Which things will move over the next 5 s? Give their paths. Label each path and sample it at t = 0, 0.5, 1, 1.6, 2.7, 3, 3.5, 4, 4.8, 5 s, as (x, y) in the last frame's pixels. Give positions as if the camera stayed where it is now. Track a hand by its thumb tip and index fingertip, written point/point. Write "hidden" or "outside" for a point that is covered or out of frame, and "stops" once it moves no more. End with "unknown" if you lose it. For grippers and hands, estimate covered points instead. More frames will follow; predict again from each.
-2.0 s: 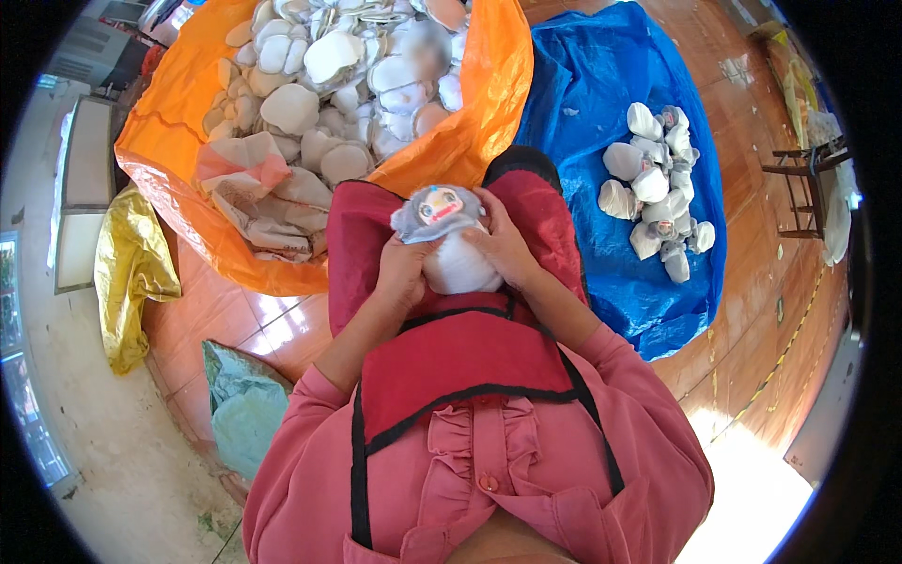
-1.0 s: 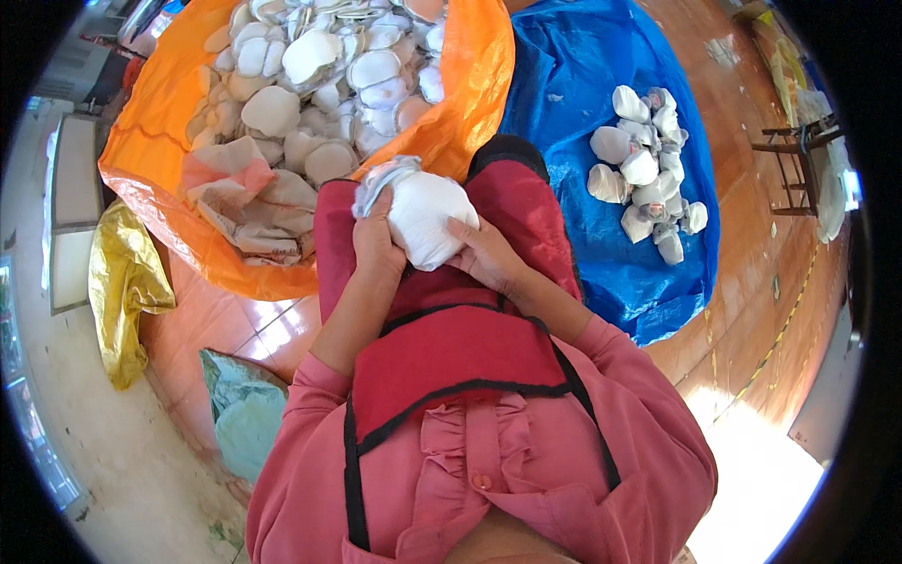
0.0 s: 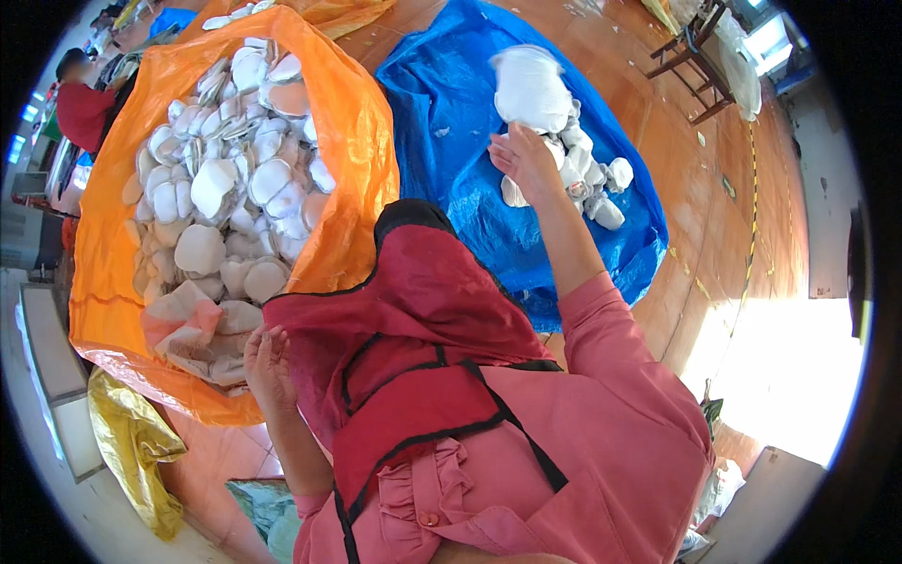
white inside-out plush doll skin: hidden hidden hidden hidden hidden (244, 266) (228, 278) (276, 270) (289, 290) (293, 294)
left hand: (264, 336)/(264, 327) (235, 348)/(233, 343) (252, 336)/(250, 329) (263, 362)/(258, 364) (274, 293)/(271, 286) (241, 279)/(233, 283) (213, 305)/(212, 294) (254, 308)/(259, 290) (271, 317)/(275, 296) (272, 321)/(276, 300)
right hand: (508, 130)/(501, 129) (446, 229)/(439, 223) (432, 236)/(428, 228) (444, 224)/(443, 216) (447, 232)/(445, 227) (438, 232)/(436, 227) (409, 226)/(404, 218) (352, 267)/(340, 263) (312, 260)/(300, 220) (314, 248)/(304, 230)

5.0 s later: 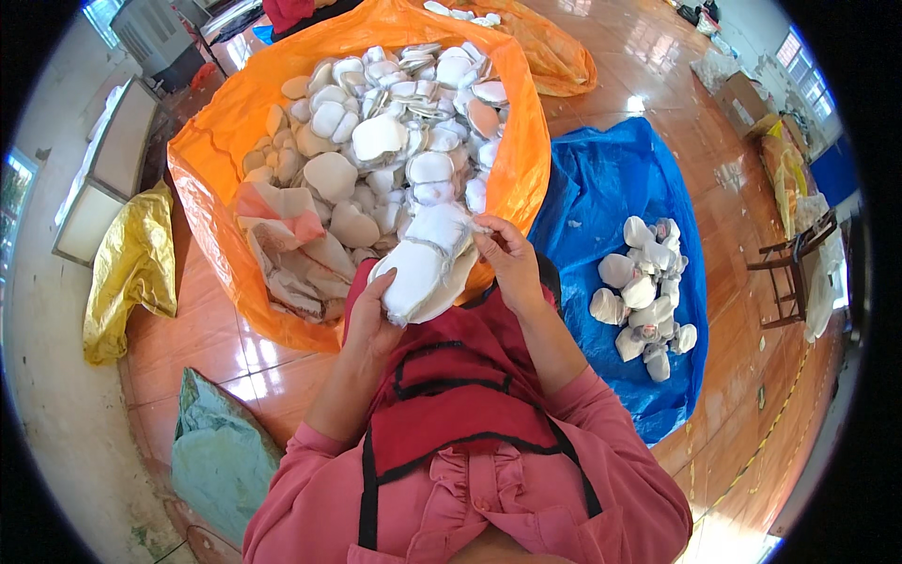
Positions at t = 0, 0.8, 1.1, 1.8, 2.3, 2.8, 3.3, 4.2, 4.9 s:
white inside-out plush doll skin: (427, 262) (425, 266) (436, 261) (418, 272) (415, 278) (428, 313) (439, 322) (437, 338) (437, 346)
left hand: (392, 270)/(401, 258) (401, 286)/(388, 273) (414, 294)/(403, 285) (416, 312)/(422, 300) (429, 321)/(433, 311) (451, 354)/(459, 345) (412, 287)/(409, 273) (434, 307)/(427, 295) (429, 319)/(423, 307)
right hand: (475, 241)/(475, 223) (478, 262)/(465, 252) (472, 265)/(473, 238) (466, 270)/(462, 260) (459, 277)/(457, 267) (456, 308)/(445, 308) (460, 306)/(450, 294) (443, 327)/(445, 297) (452, 345)/(438, 331)

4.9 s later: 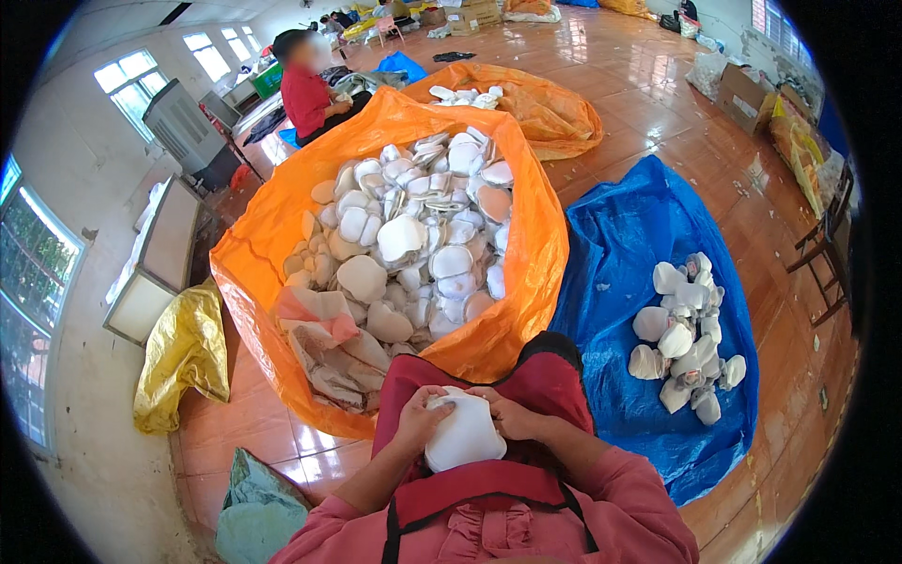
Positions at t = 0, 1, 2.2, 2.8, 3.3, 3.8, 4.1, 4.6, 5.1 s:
white inside-out plush doll skin: (462, 430) (453, 388) (470, 417) (468, 414) (477, 422) stops
left hand: (453, 406)/(446, 395) (497, 411)/(499, 380) (481, 414)/(475, 402) (475, 398)/(476, 394) (471, 402)/(473, 397) (460, 426)/(464, 421) (442, 424)/(455, 419) (448, 411)/(457, 406) (455, 421)/(465, 409)
right hand: (476, 428)/(463, 416) (487, 399)/(485, 396) (483, 405)/(482, 401) (486, 402)/(481, 395) (492, 408)/(489, 400) (493, 407)/(487, 403) (496, 416)/(494, 413) (499, 412)/(493, 408) (500, 411)/(495, 408)

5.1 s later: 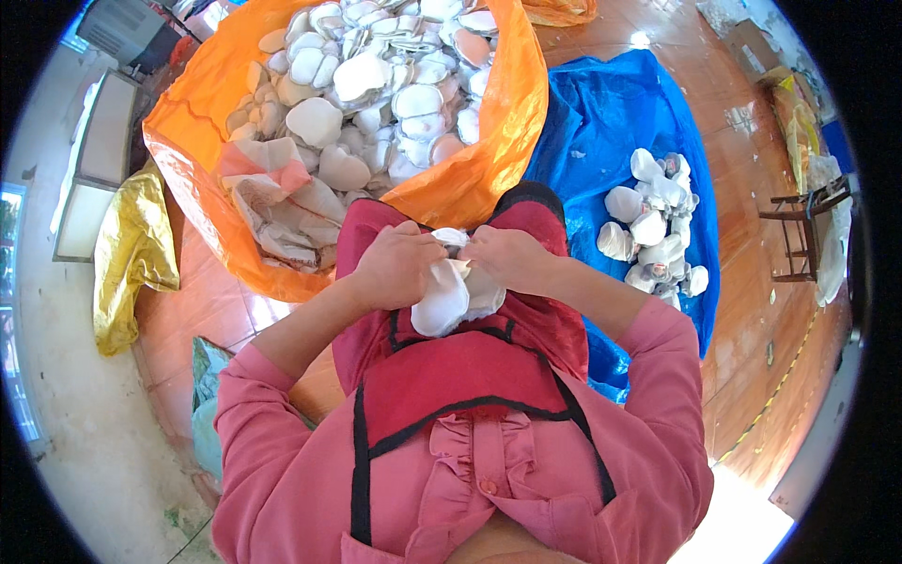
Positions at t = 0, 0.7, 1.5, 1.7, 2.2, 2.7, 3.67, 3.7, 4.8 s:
white inside-out plush doll skin: (454, 286) (441, 249) (447, 281) (445, 282) (458, 306) (458, 320) (437, 281) (436, 279) (450, 289)
left hand: (429, 276)/(440, 261) (426, 236)/(431, 227) (427, 272)/(435, 256) (423, 277)/(440, 258) (443, 322)/(468, 296) (427, 348)/(470, 309) (414, 267)/(437, 244) (412, 264)/(433, 240) (444, 285)/(440, 266)
right hand: (477, 266)/(471, 262) (485, 227)/(480, 207) (460, 260)/(462, 232) (461, 267)/(465, 236) (465, 307)/(452, 254) (487, 293)/(441, 282) (466, 264)/(457, 252) (467, 257)/(458, 246) (457, 275)/(458, 246)

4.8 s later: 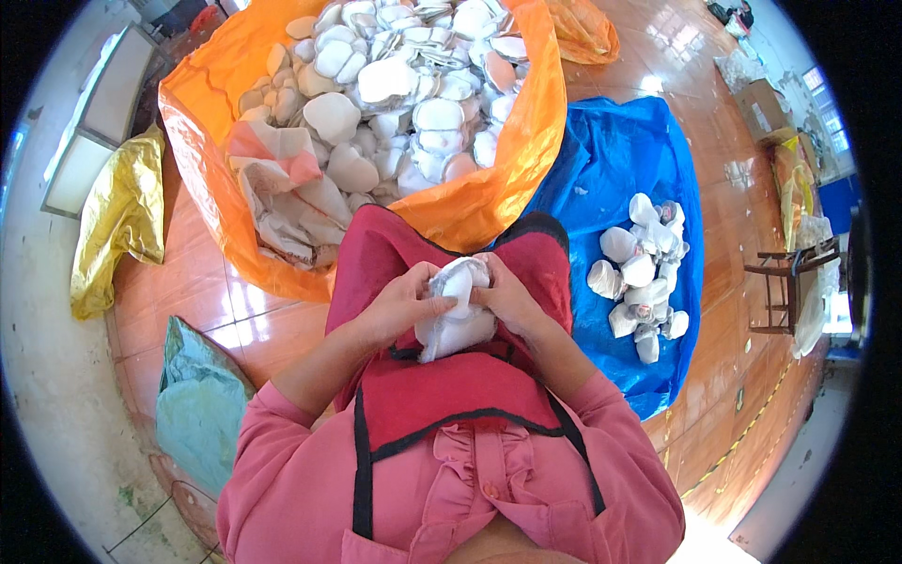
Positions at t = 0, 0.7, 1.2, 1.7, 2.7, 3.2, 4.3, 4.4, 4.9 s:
white inside-out plush doll skin: (455, 307) (458, 320) (452, 320) (449, 313) (453, 333) (445, 338) (434, 325) (438, 325) (430, 321)
left hand: (453, 304)/(449, 284) (462, 346)/(450, 295) (450, 341)/(444, 309) (446, 318)/(441, 295) (437, 348)/(456, 319) (437, 333)/(454, 324) (426, 340)/(431, 326) (428, 341)/(435, 329) (435, 332)/(440, 321)
right hand: (461, 295)/(465, 267) (466, 308)/(464, 286) (466, 313)/(467, 293) (470, 303)/(458, 292) (470, 344)/(448, 309) (459, 343)/(444, 328) (443, 341)/(431, 326) (444, 340)/(433, 327) (434, 333)/(433, 308)

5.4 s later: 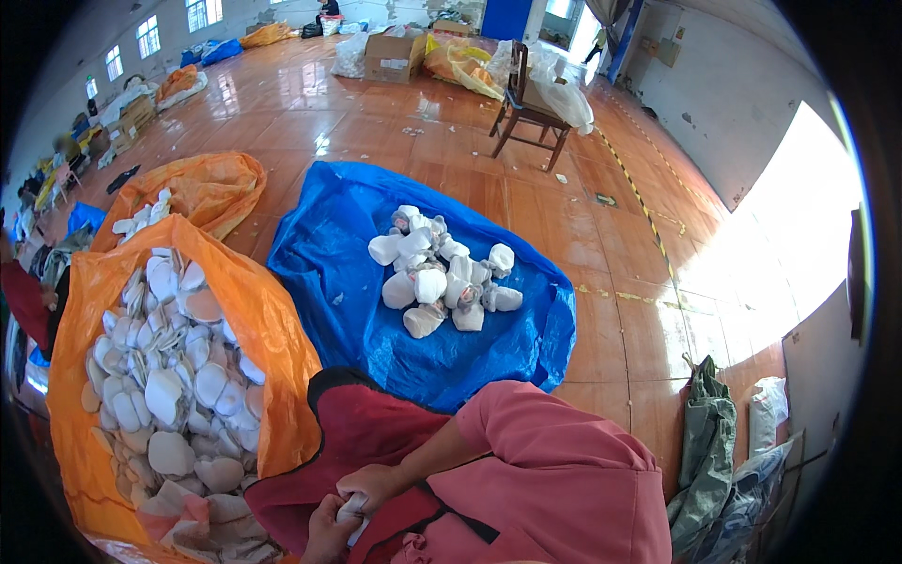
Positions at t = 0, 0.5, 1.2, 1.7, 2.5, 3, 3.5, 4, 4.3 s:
white inside-out plush doll skin: (352, 512) (352, 511) (352, 511) (353, 512) (355, 513) (371, 509) stops
right hand: (364, 514)/(349, 498) (363, 513)/(349, 498) (365, 513)/(349, 498) (366, 512)/(350, 497) (367, 512)/(350, 500) (378, 500)/(365, 488) stops

